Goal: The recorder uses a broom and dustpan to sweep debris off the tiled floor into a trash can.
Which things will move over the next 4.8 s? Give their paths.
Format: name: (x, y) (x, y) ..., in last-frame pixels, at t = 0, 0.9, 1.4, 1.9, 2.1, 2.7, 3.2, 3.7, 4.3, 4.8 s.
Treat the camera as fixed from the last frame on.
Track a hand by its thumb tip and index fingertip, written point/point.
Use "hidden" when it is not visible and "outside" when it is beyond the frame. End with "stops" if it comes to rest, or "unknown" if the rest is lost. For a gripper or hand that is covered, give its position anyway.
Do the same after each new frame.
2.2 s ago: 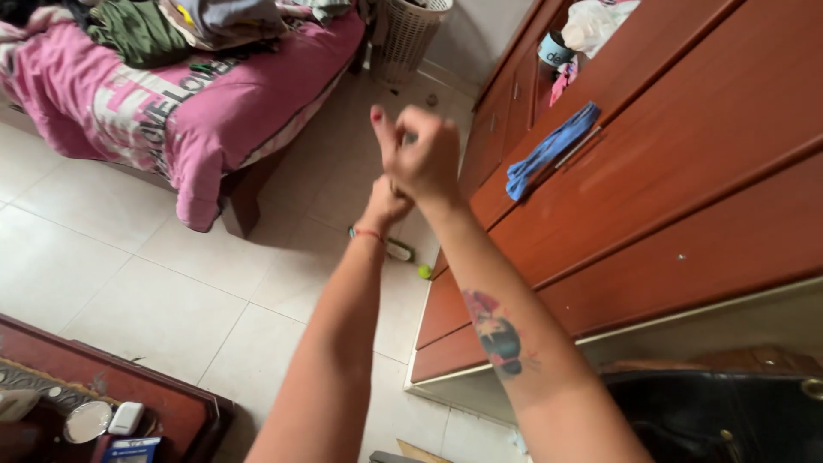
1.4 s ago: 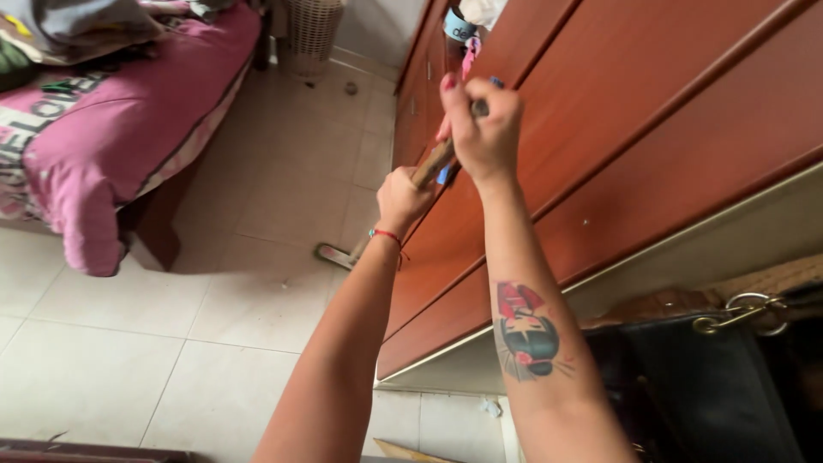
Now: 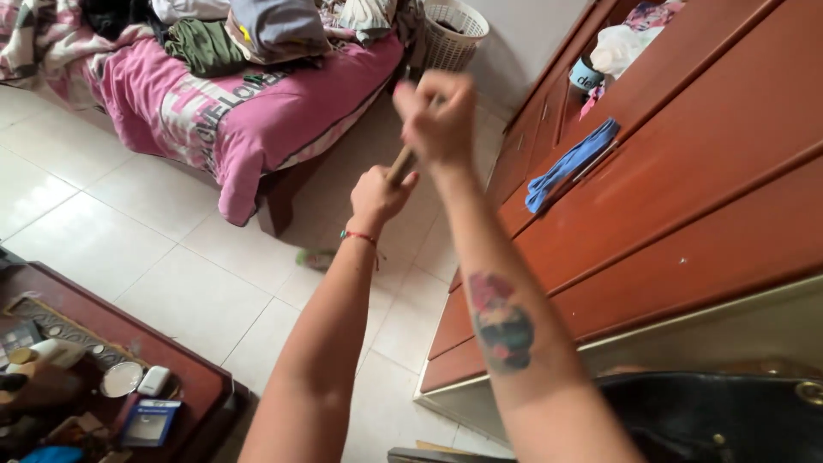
green broom with wooden handle: (395, 176) (387, 186) (311, 192) (387, 202) (419, 196) (409, 192) (399, 179) (419, 181) (473, 216) (500, 183)
left hand: (416, 176)/(400, 186) (402, 177)/(387, 184) (332, 173)/(322, 171) (417, 203)/(392, 214) (443, 190)/(423, 202) (430, 190)/(410, 200) (416, 171)/(397, 193) (434, 178)/(411, 198) (492, 215)/(496, 197) (511, 188)/(486, 190)
right hand: (406, 92)/(420, 123) (406, 88)/(431, 117) (332, 152)/(355, 170) (420, 120)/(424, 134) (474, 82)/(496, 99) (430, 115)/(436, 155) (410, 78)/(414, 105) (444, 35)/(458, 63) (501, 177)/(503, 201) (535, 102)/(532, 145)

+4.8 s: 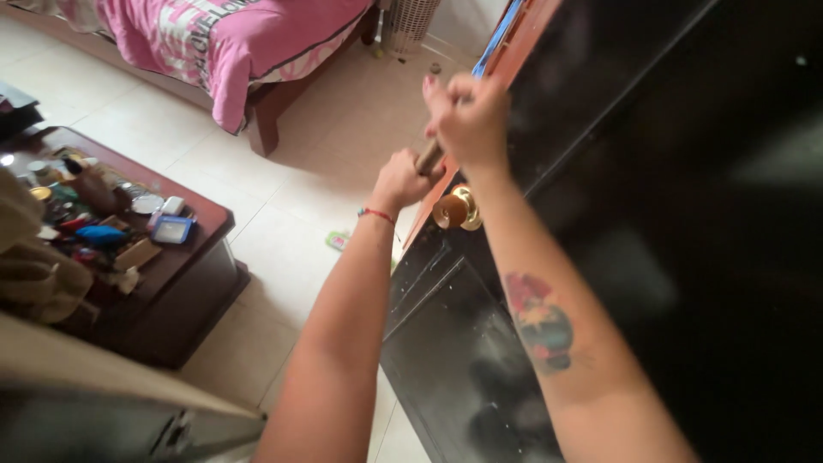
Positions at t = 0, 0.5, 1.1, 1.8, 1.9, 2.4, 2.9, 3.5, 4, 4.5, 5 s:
green broom with wooden handle: (424, 163) (422, 131) (348, 201) (497, 224) (501, 234) (544, 268) (650, 342) (410, 339) outside outside outside
left hand: (444, 170)/(422, 176) (447, 135)/(417, 149) (364, 204)/(353, 191) (508, 231)/(483, 228) (514, 240)/(488, 234) (548, 262)/(520, 259) (649, 326)/(597, 326) (462, 340)/(448, 314) (580, 444)/(532, 435) outside outside
right hand: (428, 76)/(435, 118) outside/(451, 3) (355, 156)/(370, 181) (541, 155)/(549, 192) (550, 162)/(560, 200) (636, 187)/(643, 226) outside (467, 363)/(482, 389) outside outside outside

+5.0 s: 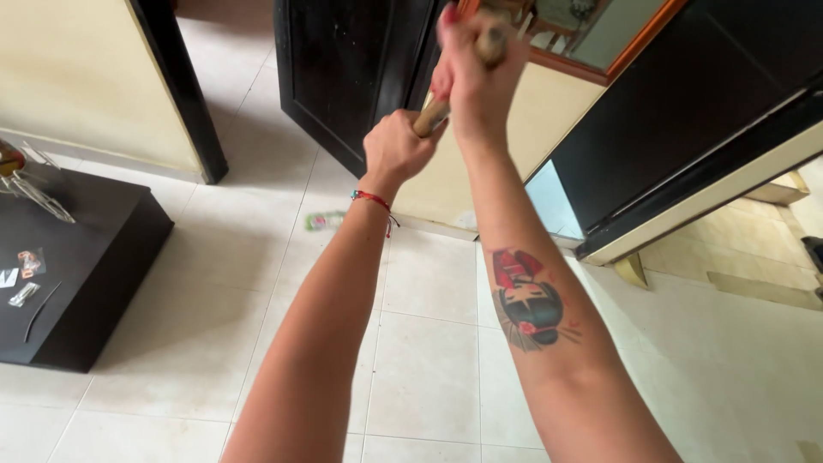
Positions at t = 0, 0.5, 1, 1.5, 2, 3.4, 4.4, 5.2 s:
green broom with wooden handle: (423, 126) (436, 184) (562, 161) (572, 169) (366, 166) (204, 234) outside outside
left hand: (447, 123)/(428, 133) (458, 185)/(443, 173) (579, 154)/(554, 164) (591, 173)/(562, 188) (392, 170)/(373, 164) (224, 197)/(225, 215) outside outside
right hand: (445, 17)/(447, 53) (457, 140)/(460, 166) (645, 58)/(632, 109) (636, 65)/(640, 90) (379, 129)/(381, 145) (31, 87)/(163, 144) unknown

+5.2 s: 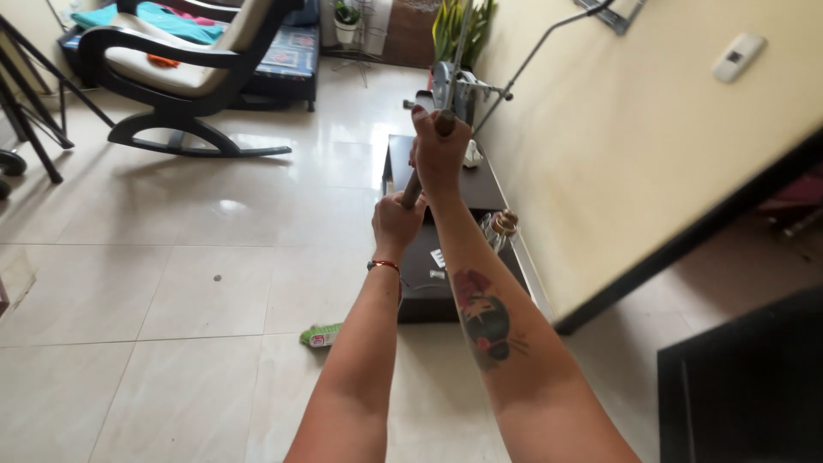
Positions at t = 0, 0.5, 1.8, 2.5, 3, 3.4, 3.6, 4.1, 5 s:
green broom with wooden handle: (408, 201) (403, 144) (388, 189) (330, 182) (258, 256) (386, 239) (404, 246) (383, 280) (469, 300)
left hand: (429, 195)/(419, 204) (413, 139)/(408, 146) (398, 187)/(389, 197) (346, 170)/(339, 168) (305, 255)/(296, 246) (416, 223)/(399, 243) (416, 233)/(409, 247) (424, 290)/(407, 263) (501, 312)/(480, 294)
right hand: (415, 108)/(422, 139) (413, 92)/(418, 109) (386, 153)/(393, 173) (317, 132)/(329, 154) (286, 251)/(296, 259) (401, 151)/(417, 176) (442, 164)/(445, 190) (417, 271)/(425, 286) (500, 304)/(509, 316)

